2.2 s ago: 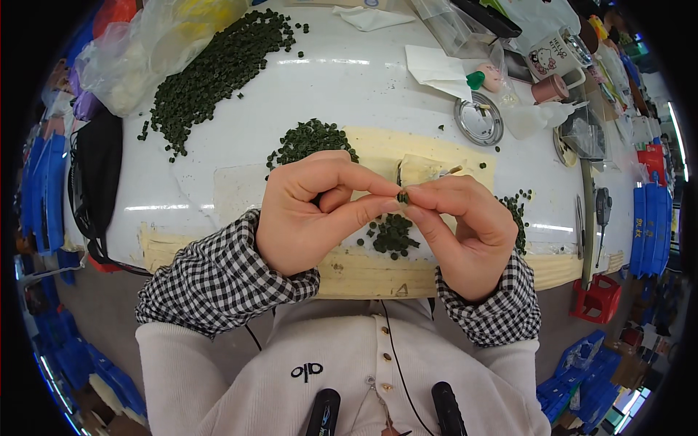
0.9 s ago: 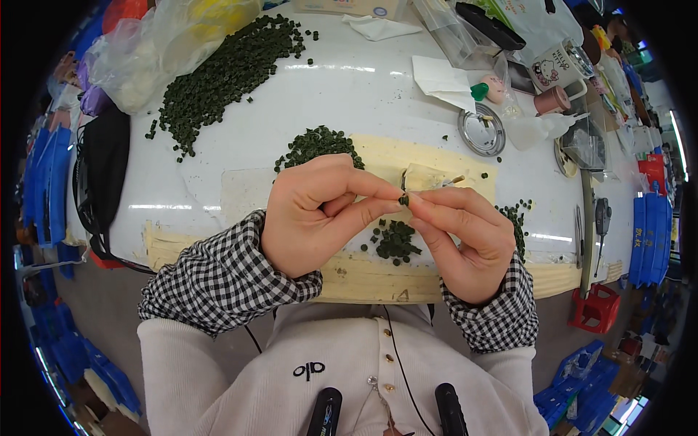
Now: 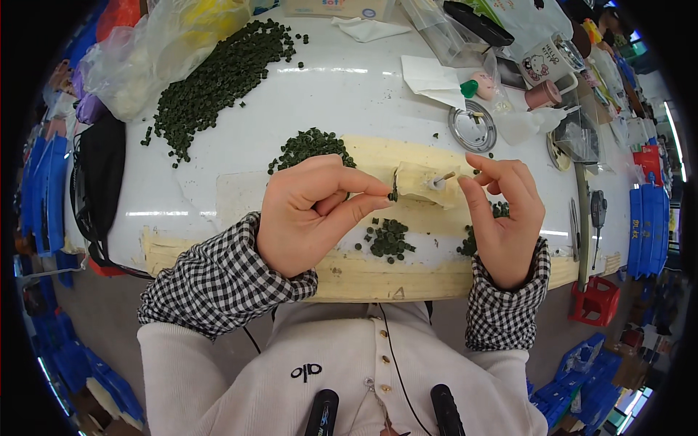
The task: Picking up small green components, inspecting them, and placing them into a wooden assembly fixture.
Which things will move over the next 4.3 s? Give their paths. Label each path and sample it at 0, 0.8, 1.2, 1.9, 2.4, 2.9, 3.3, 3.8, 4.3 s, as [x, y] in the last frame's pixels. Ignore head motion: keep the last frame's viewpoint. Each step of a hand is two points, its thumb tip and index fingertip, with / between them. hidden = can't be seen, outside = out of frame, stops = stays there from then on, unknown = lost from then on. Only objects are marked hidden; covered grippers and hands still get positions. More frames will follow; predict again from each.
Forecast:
thin applicator needle with brown handle: [446, 177] [437, 207] [431, 210] [440, 176] stops
small dark green component: [393, 196] [399, 208] [397, 203] [391, 196] [394, 196] [391, 203] [395, 205] [395, 206] [394, 213]
right hand: [467, 182]/[475, 161] [458, 203]/[454, 191] [452, 204]/[446, 191] [451, 177]/[458, 169] [414, 222]/[406, 192] [410, 226]/[399, 196] [409, 226]/[400, 199] [408, 229]/[401, 199] [411, 233]/[400, 207]

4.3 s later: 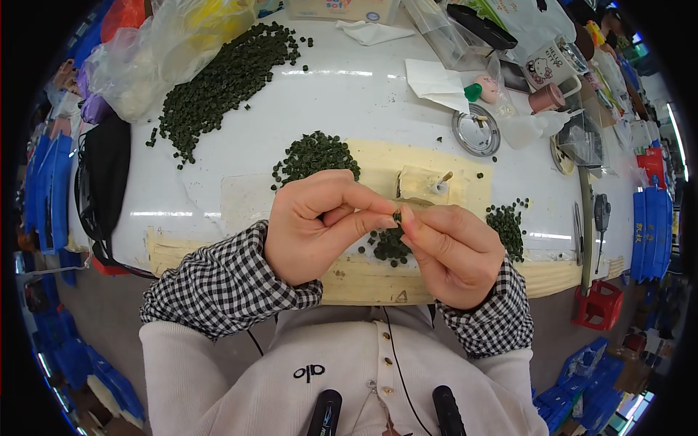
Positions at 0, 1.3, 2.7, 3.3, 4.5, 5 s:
right hand: [414, 237]/[403, 211] [413, 239]/[405, 208] [410, 240]/[401, 215] [420, 234]/[413, 208] [475, 232]/[482, 232] [446, 232]/[443, 219]

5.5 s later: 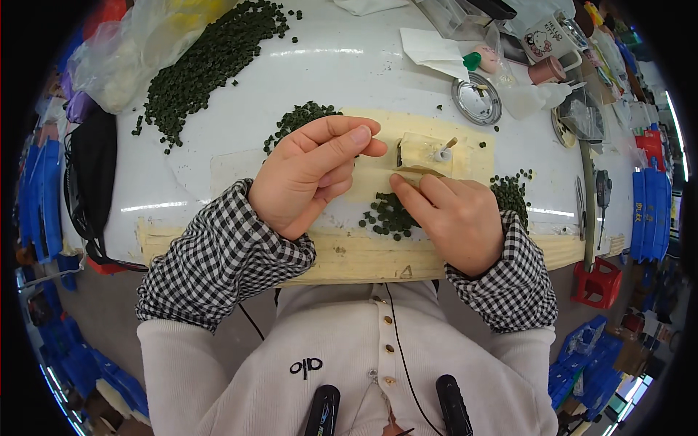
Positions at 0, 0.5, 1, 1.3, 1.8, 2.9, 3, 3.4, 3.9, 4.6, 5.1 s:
small dark green component: hidden hidden [394, 165] [395, 171] [403, 177] [391, 156] [387, 149] [383, 144] [388, 145] [389, 150] [389, 153]
left hand: [356, 132]/[378, 126] [363, 143]/[387, 133] [372, 161]/[390, 157] [374, 163]/[390, 166] [386, 183]/[381, 172] [375, 155]/[374, 159] [370, 148]/[370, 152] [363, 142]/[376, 145] [376, 155]/[380, 144] [369, 166]/[376, 144] [369, 167]/[377, 148]
right hand: [422, 205]/[411, 183] [428, 207]/[421, 189] [426, 183]/[411, 167] [419, 183]/[411, 162] [411, 187]/[403, 171] [404, 188]/[395, 152] [402, 186]/[392, 143] [406, 188]/[393, 145] [414, 185]/[396, 144] [414, 190]/[395, 146] [412, 193]/[394, 149]

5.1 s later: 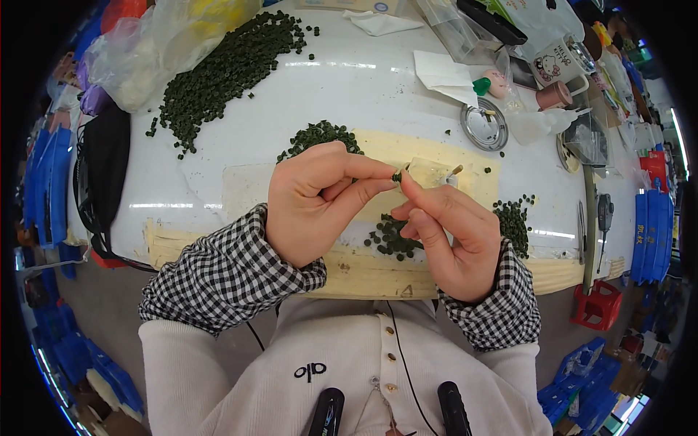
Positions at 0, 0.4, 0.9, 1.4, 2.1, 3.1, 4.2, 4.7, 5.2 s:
thin applicator needle with brown handle: [456, 170] [456, 170] [455, 171] [450, 203] [440, 204] [455, 171] stops
small dark green component: [397, 177] [398, 174] [399, 176] [407, 198] [410, 208] [406, 190] hidden hidden hidden
left hand: [377, 189]/[385, 171] [375, 187]/[383, 170] [377, 189]/[383, 173] [387, 209]/[396, 193] [389, 218]/[398, 202] [384, 203]/[390, 186] [391, 231]/[394, 219] [392, 225]/[389, 225] [372, 169]/[393, 176]
right hand: [416, 216]/[401, 174] [427, 207]/[416, 168] [462, 172]/[463, 160] [463, 195]/[471, 185] [461, 187]/[454, 186] [432, 222]/[427, 188] [512, 204]/[515, 195] [502, 205]/[507, 205] [510, 220]/[511, 206]

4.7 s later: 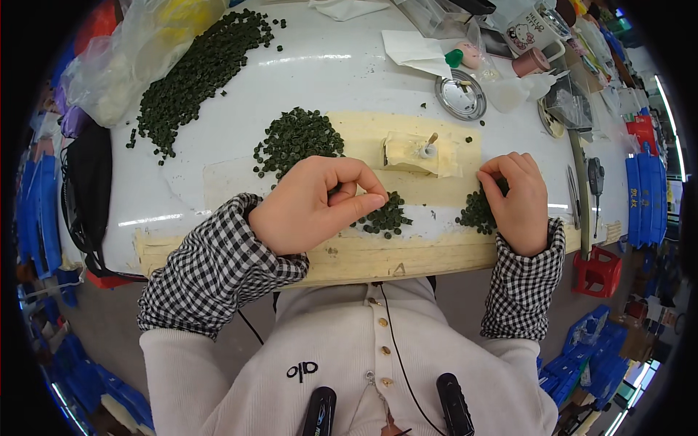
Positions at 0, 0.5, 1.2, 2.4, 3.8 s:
tiny dark green cap: hidden hidden hidden [402, 164] [383, 166]
left hand: [375, 203]/[373, 204] [348, 148]/[370, 153] [349, 153]/[379, 163] [354, 160]/[374, 150] [365, 189]/[363, 174]
right hand: [489, 174]/[494, 173] [497, 185]/[496, 171] [429, 182]/[418, 149] [408, 178]/[403, 160] [397, 184]/[393, 170]

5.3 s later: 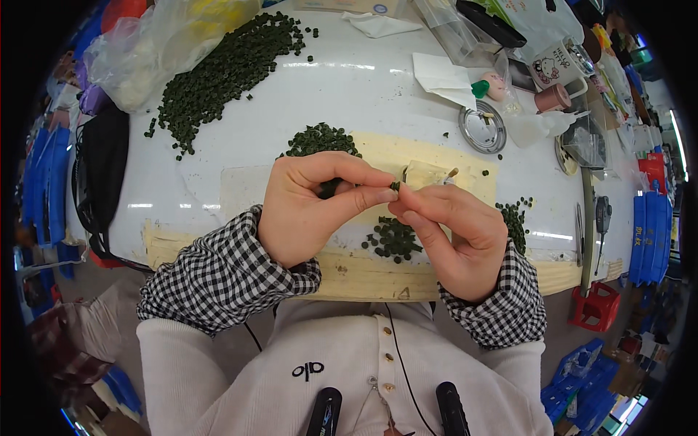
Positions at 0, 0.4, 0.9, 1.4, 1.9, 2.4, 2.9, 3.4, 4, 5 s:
thin applicator needle with brown handle: [452, 174] [452, 174] [448, 174] [439, 205] [437, 206] [456, 177] stops
small dark green component: [395, 186] [398, 182] [398, 186] [403, 203] [404, 208] [400, 199] [396, 187] [396, 190] [396, 193] [398, 187]
left hand: [377, 201]/[383, 186] [382, 196]/[384, 182] [384, 200]/[387, 186] [386, 217]/[390, 203] [385, 221]/[389, 207] [383, 214]/[384, 200] [386, 202]/[387, 187] [384, 203]/[387, 188] [381, 207]/[384, 195] [386, 205]/[388, 186]
right hand: [415, 216]/[401, 190] [429, 210]/[419, 181] [454, 180]/[461, 173] [460, 196]/[461, 188] [458, 194]/[449, 190] [466, 168]/[477, 168] [432, 218]/[430, 187] [411, 226]/[401, 190] [407, 232]/[398, 197] [414, 225]/[404, 188]

